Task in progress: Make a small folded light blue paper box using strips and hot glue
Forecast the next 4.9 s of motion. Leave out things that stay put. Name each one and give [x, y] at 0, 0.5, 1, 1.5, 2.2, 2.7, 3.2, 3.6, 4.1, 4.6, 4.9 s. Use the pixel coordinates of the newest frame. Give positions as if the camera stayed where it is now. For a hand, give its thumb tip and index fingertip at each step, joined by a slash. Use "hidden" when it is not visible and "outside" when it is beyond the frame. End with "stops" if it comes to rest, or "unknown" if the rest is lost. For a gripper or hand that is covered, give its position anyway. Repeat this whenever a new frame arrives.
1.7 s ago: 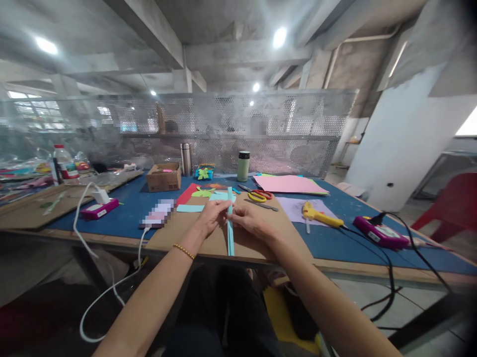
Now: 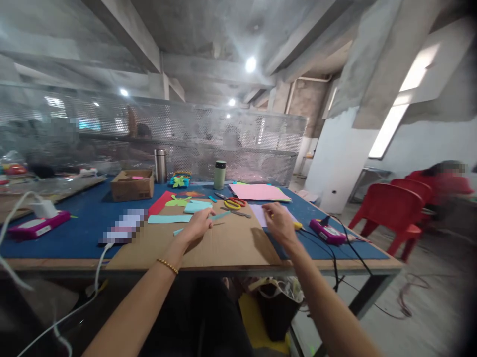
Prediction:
narrow folded light blue paper strip: [204, 222] [203, 222] [203, 223] [206, 197] [221, 207] [222, 211] [229, 225] [215, 225] [216, 228] [209, 232] [209, 233]
yellow hot glue gun: [294, 225] [276, 217] [253, 211] [254, 206] [268, 202] [264, 206] [262, 209] [260, 211] [240, 232] [234, 233] [227, 231]
left hand: [208, 223]/[215, 218] [209, 223]/[214, 217] [211, 222]/[216, 218] [206, 199]/[205, 198] [214, 196]/[212, 203] [221, 205]/[216, 211] [228, 222]/[226, 228] [214, 225]/[210, 233] [215, 225]/[215, 230] stops
right hand: [263, 211]/[259, 211] [282, 221]/[284, 220] [258, 217]/[258, 219] [256, 216]/[258, 223] [249, 214]/[250, 218] [242, 222]/[245, 222] unknown

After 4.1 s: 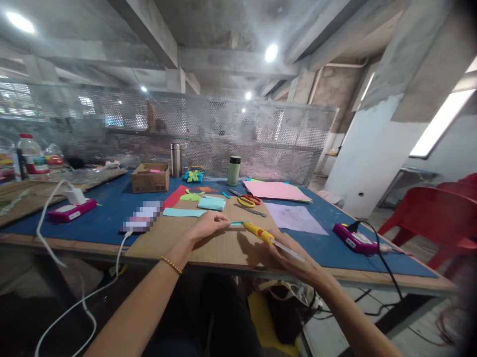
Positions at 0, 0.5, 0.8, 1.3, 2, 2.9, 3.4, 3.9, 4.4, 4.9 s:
right hand: [268, 244]/[263, 243] [262, 243]/[260, 247] [255, 240]/[254, 247] [258, 240]/[258, 246] [257, 239]/[253, 245] [260, 239]/[260, 245] [260, 238]/[260, 245] [267, 239]/[269, 247] [271, 239]/[274, 248] [273, 238]/[279, 249]

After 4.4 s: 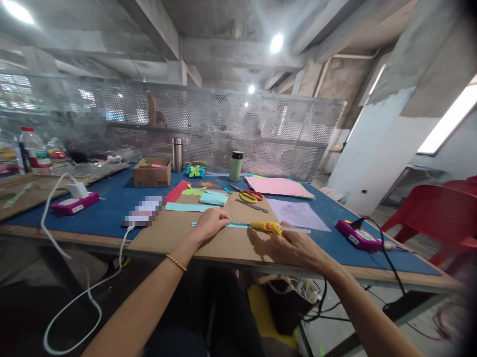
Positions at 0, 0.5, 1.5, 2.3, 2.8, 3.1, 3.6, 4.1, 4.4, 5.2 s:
yellow hot glue gun: [269, 229] [273, 227] [271, 222] [270, 228] [264, 228] [260, 228] [254, 227] [241, 228] [236, 229] [230, 227]
left hand: [229, 221]/[231, 223] [229, 222]/[231, 223] [226, 226]/[235, 227] [222, 226]/[235, 226] [211, 226]/[222, 228] [213, 222]/[216, 222] [210, 227]/[217, 222] unknown

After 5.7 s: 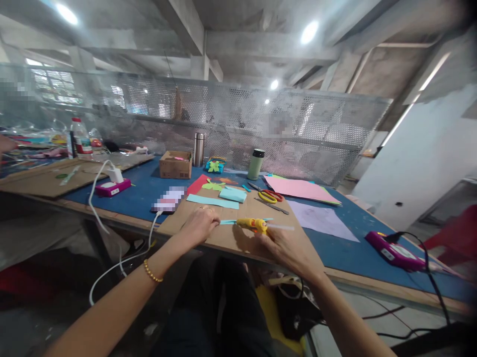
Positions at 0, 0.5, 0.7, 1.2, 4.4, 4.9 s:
yellow hot glue gun: [255, 226] [241, 225] [243, 225] [258, 224] hidden [302, 226]
left hand: [217, 223]/[219, 226] [212, 220]/[220, 222] [211, 220]/[221, 219] [211, 219]/[220, 220] [212, 219]/[220, 222] [221, 222]/[236, 218]
right hand: [258, 231]/[267, 246] [244, 231]/[250, 243] [247, 231]/[255, 244] [261, 230]/[272, 247] unknown

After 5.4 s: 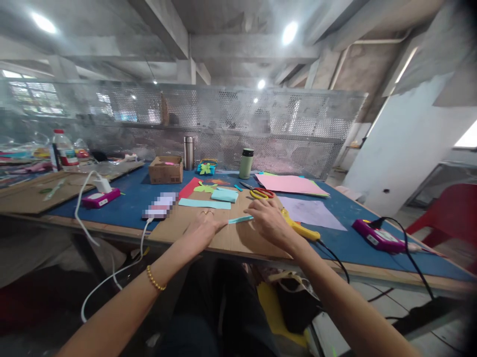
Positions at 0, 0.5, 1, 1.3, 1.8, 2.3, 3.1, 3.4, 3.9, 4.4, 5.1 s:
narrow folded light blue paper strip: [236, 220] [234, 221] [238, 221] [237, 221] [237, 222] [236, 221] [237, 220] [237, 219] [239, 216] [245, 240] [245, 256]
left hand: [215, 225]/[228, 222] [220, 224]/[228, 224] [227, 224]/[237, 223] [237, 223]/[242, 224] [237, 223]/[242, 225] [236, 223]/[240, 225] [227, 220]/[229, 221] unknown
right hand: [254, 218]/[246, 216] [247, 224]/[244, 227] [259, 218]/[253, 221] [254, 221]/[254, 226] [257, 219]/[255, 224] [255, 219]/[255, 224] [274, 216]/[263, 218] [273, 219]/[261, 221] [269, 222]/[259, 218] [247, 228]/[254, 246] [253, 230]/[251, 245]

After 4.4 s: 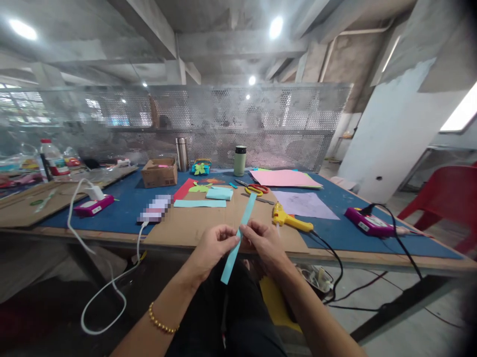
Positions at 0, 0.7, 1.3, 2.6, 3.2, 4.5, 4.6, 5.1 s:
narrow folded light blue paper strip: [239, 236] [240, 252] [252, 245] [251, 251] [246, 223] [250, 236] stops
yellow hot glue gun: [289, 220] [289, 220] [289, 220] [289, 220] [289, 220] [281, 216] stops
light blue folded paper box: [219, 193] [219, 193] [219, 193] [217, 217] [217, 210] [205, 224] stops
left hand: [245, 237]/[239, 239] [246, 253]/[238, 265] unknown
right hand: [240, 225]/[248, 241] [245, 226]/[244, 240] [254, 223]/[254, 236] [254, 229]/[252, 240] [244, 200]/[248, 213] [261, 207]/[261, 211] [279, 208]/[279, 210] [287, 221]/[288, 223]

